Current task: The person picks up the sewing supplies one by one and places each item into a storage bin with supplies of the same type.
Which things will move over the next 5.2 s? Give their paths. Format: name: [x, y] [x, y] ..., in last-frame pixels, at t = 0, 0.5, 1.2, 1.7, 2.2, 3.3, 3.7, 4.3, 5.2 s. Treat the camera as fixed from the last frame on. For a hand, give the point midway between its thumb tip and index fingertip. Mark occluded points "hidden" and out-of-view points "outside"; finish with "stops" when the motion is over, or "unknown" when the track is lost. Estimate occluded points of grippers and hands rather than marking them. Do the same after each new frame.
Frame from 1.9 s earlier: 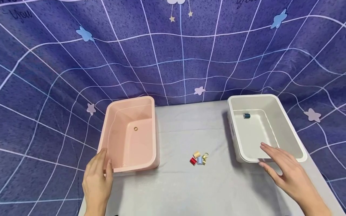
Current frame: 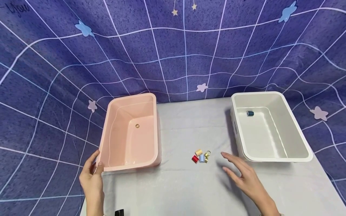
thin gold ring: [208, 152] [208, 152] [208, 152] [208, 152] [208, 153] [208, 151] [207, 148] [201, 137] [181, 123]
right hand: [220, 162] [214, 159] [206, 155] [204, 155] [204, 154] [205, 151] [205, 148] [196, 137] [176, 123]

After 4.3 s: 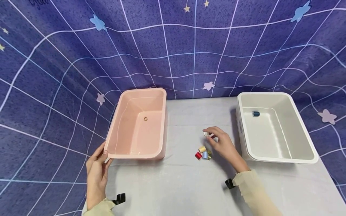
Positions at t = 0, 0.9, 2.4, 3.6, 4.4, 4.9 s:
thin gold ring: [206, 134] [187, 119] [144, 110] [131, 109] [144, 140] [144, 140]
right hand: [201, 134] [182, 119] [140, 110] [126, 109] [132, 111] [135, 115]

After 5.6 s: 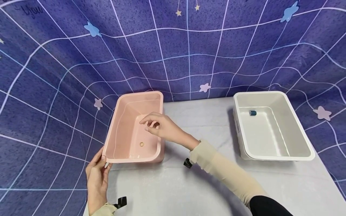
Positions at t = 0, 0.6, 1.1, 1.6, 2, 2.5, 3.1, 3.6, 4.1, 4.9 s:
right hand: [140, 126] [155, 134] [169, 140] [182, 145] [196, 148] [209, 151] [207, 154] [204, 153] stops

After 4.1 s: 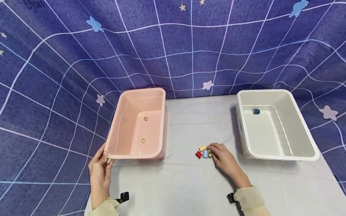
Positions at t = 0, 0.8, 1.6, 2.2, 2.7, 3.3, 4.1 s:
wide gold thimble ring: [209, 151] [210, 152] [211, 150] [211, 145] [206, 138] [199, 130] [188, 124]
right hand: [205, 151] [205, 152] [206, 150] [206, 145] [201, 139] [194, 131] [182, 125]

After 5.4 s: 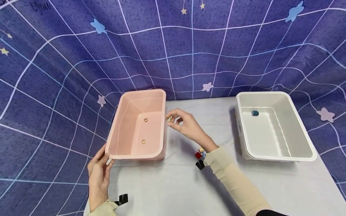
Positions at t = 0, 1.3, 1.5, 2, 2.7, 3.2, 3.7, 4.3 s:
wide gold thimble ring: [169, 119] [148, 110] [145, 109] [142, 107] [140, 114] stops
right hand: [163, 120] [143, 112] [141, 110] [137, 108] [136, 110] [139, 110] [145, 114] [155, 116]

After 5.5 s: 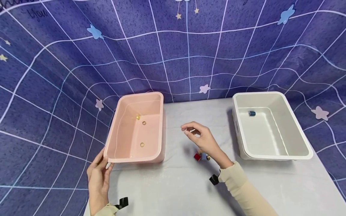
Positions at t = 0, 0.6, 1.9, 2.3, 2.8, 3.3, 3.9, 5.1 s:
gold thimble ring: [208, 158] [208, 158] [208, 158] [208, 158] [208, 157] [209, 157] [209, 156] [210, 151]
right hand: [179, 130] [186, 136] [204, 152] [205, 155] [204, 157] [204, 157] [203, 157] [205, 151]

